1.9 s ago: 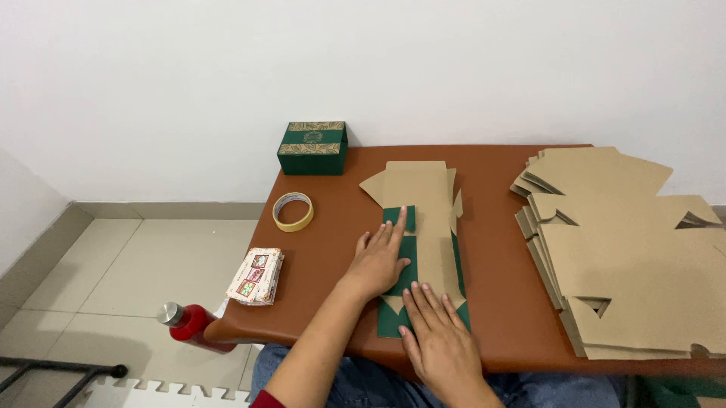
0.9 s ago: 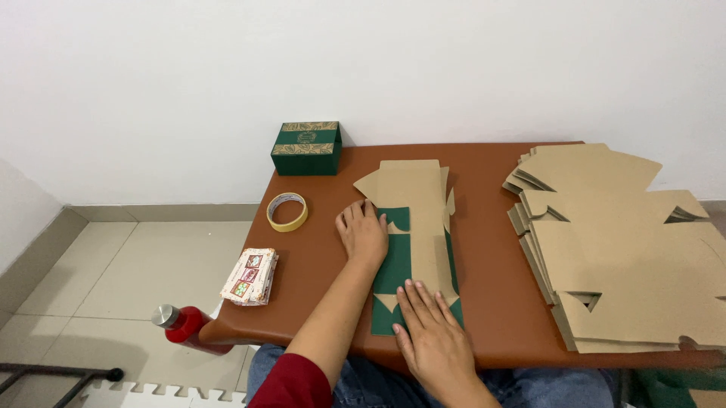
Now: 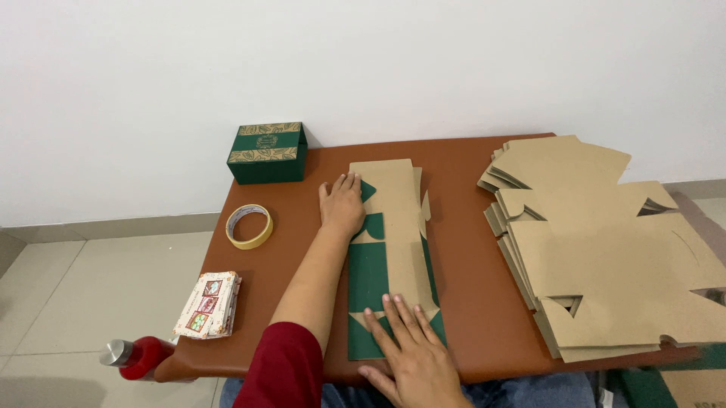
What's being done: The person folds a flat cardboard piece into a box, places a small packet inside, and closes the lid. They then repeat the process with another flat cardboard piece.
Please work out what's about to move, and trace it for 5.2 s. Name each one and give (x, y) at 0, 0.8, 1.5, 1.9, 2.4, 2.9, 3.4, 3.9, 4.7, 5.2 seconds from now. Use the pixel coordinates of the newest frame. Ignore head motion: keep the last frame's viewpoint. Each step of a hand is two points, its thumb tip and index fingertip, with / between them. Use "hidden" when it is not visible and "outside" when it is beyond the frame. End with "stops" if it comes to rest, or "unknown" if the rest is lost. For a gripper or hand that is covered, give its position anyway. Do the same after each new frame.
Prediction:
green and brown folding cardboard box: (391, 256) (380, 262) (361, 284) (356, 280) (352, 282) (351, 287) (342, 283) (347, 276) (368, 259) (344, 260)
left hand: (351, 196)/(356, 175) (305, 255)/(298, 258) (293, 329)/(277, 288) (387, 313)/(399, 311) (398, 304)/(396, 315) (400, 313)/(400, 316) (416, 326)/(410, 318) (401, 334)/(409, 342) (351, 329)/(351, 294) (337, 360)/(348, 370)
right hand: (358, 367)/(365, 311) (505, 342)/(449, 305) (502, 303)/(480, 265) (494, 317)/(495, 274) (494, 326)/(476, 319) (464, 310)/(455, 304) (443, 322)/(427, 325) (485, 303)/(459, 275) (447, 358)/(446, 346) (413, 316)/(412, 306)

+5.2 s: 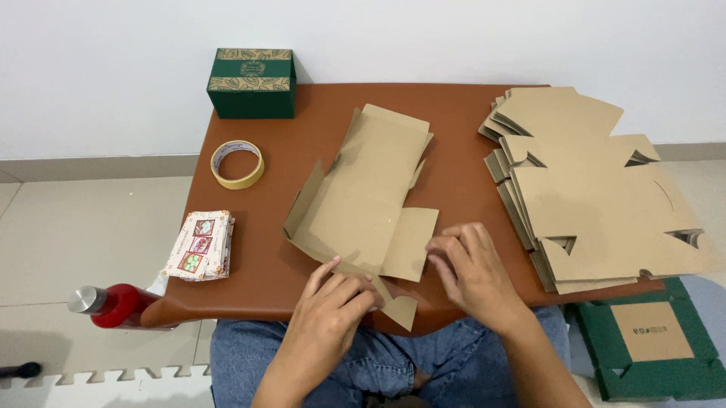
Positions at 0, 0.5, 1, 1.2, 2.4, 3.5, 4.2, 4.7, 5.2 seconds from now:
green and brown folding cardboard box: (365, 202) (375, 208) (380, 209) (379, 209) (388, 206) (394, 187) (382, 187) (383, 187) (388, 190)
left hand: (363, 298)/(374, 308) (359, 289)/(357, 291) (341, 283)/(341, 284) (337, 282)/(335, 287) (357, 268)/(357, 268) (370, 273)/(370, 271) (398, 301)/(408, 275) (372, 225)/(383, 221) (320, 209)/(329, 213)
right hand: (431, 258)/(432, 248) (405, 259)/(407, 257) (385, 258)/(389, 261) (380, 253)/(385, 261) (447, 231)/(443, 223) (411, 240)/(388, 249) (414, 273)/(398, 237) (418, 264)/(398, 251) (423, 256)/(415, 244)

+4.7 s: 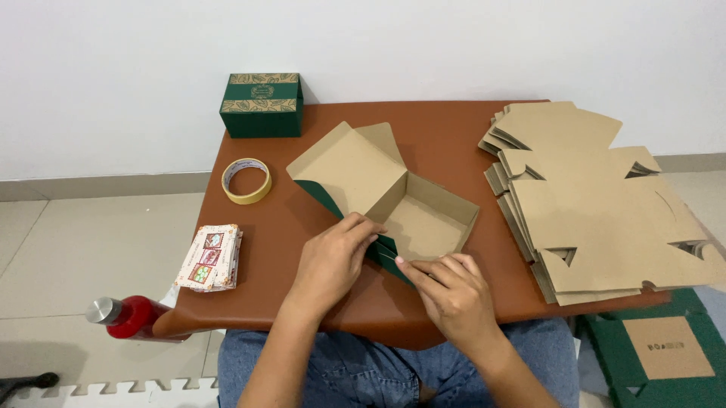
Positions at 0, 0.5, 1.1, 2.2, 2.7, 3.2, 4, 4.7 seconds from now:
green and brown folding cardboard box: (383, 198) (388, 202) (383, 201) (392, 202) stops
small white printed packet: (209, 256) (209, 256) (209, 256) (209, 256) (209, 256) (205, 256) (201, 254) (222, 310)
left hand: (372, 234)/(383, 231) (324, 220)/(332, 225) (359, 234)/(369, 237) (397, 287)/(396, 283) (371, 282)/(363, 262) (168, 295)/(174, 268) (176, 291)/(174, 266) (207, 278)/(227, 251)
right hand: (417, 272)/(397, 259) (422, 264)/(413, 252) (411, 271)/(400, 263) (467, 254)/(459, 243) (440, 280)/(437, 262) (213, 297)/(204, 270) (215, 276)/(220, 278) (264, 341)/(256, 322)

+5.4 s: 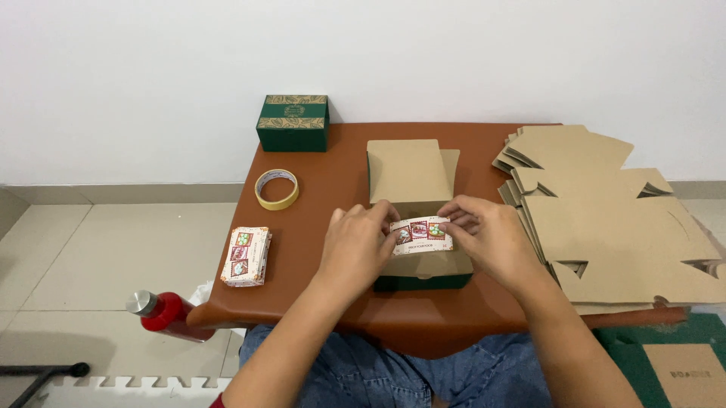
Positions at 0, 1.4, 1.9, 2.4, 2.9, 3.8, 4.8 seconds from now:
green and brown folding cardboard box: (414, 212) (416, 217) (420, 233) (423, 253) (423, 254) (439, 248) (432, 243)
small white printed packet: (420, 235) (415, 248) (415, 248) (415, 248) hidden hidden hidden
left hand: (395, 238)/(396, 222) (367, 178)/(358, 159) (369, 197)/(364, 183) (354, 253)/(375, 220) (361, 266)/(372, 226) (374, 267)/(385, 224) (387, 257)/(378, 222)
right hand: (445, 228)/(438, 214) (461, 169)/(466, 146) (472, 205)/(480, 184) (485, 239)/(457, 220) (497, 255)/(463, 231) (495, 246)/(468, 228) (490, 265)/(466, 230)

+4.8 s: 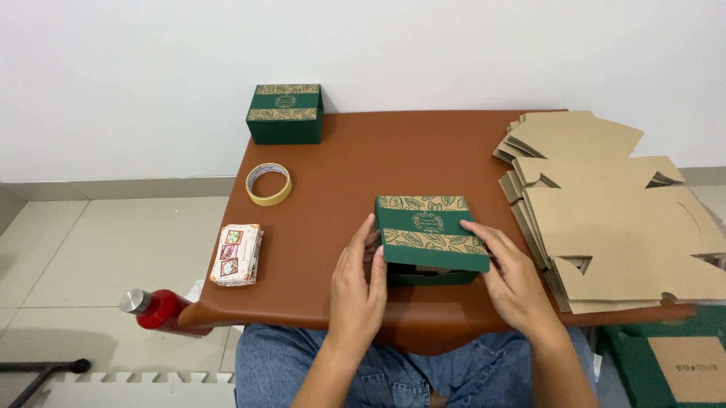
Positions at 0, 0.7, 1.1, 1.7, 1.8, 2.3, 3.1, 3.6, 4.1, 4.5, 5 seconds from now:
green and brown folding cardboard box: (428, 238) (421, 235) (419, 236) (420, 236) (419, 236) (419, 236) (380, 162) (359, 120) (354, 111) stops
left hand: (380, 254)/(370, 217) (360, 268)/(365, 232) (378, 268)/(380, 250) (376, 266)/(379, 250) (375, 265)/(378, 253) (376, 265)/(379, 258) (343, 180)/(343, 183) (333, 161)/(327, 129) (340, 158)/(322, 120) (339, 159)/(323, 117) (408, 247)/(401, 223)
right hand: (488, 260)/(463, 223) (479, 265)/(461, 226) (468, 272)/(465, 252) (474, 267)/(465, 253) (470, 274)/(466, 253) (470, 268)/(465, 259) (422, 183)/(415, 180) (393, 143)/(386, 132) (383, 150)/(378, 117) (384, 157)/(382, 108) (430, 289)/(433, 248)

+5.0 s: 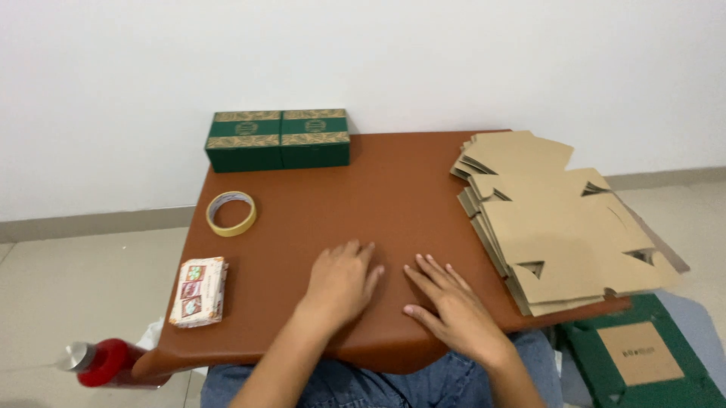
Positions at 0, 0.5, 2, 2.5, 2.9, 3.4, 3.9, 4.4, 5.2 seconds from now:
flat green and brown cardboard blank: (549, 215) (549, 215) (554, 211) (556, 209) (558, 202) (452, 257) (373, 256) stops
left hand: (380, 268)/(371, 245) (405, 300)/(398, 272) (567, 285)/(546, 270) (569, 294)/(547, 273) (570, 251)/(568, 255) (395, 332)/(419, 327) (326, 342)/(326, 336) (324, 309)/(314, 283) (315, 302)/(318, 279)
right hand: (405, 309)/(405, 268) (435, 328)/(427, 290) (611, 299)/(593, 270) (620, 278)/(592, 268) (639, 276)/(618, 258) (536, 335)/(522, 318) (464, 328)/(446, 315) (445, 293)/(443, 266) (311, 352)/(325, 294)

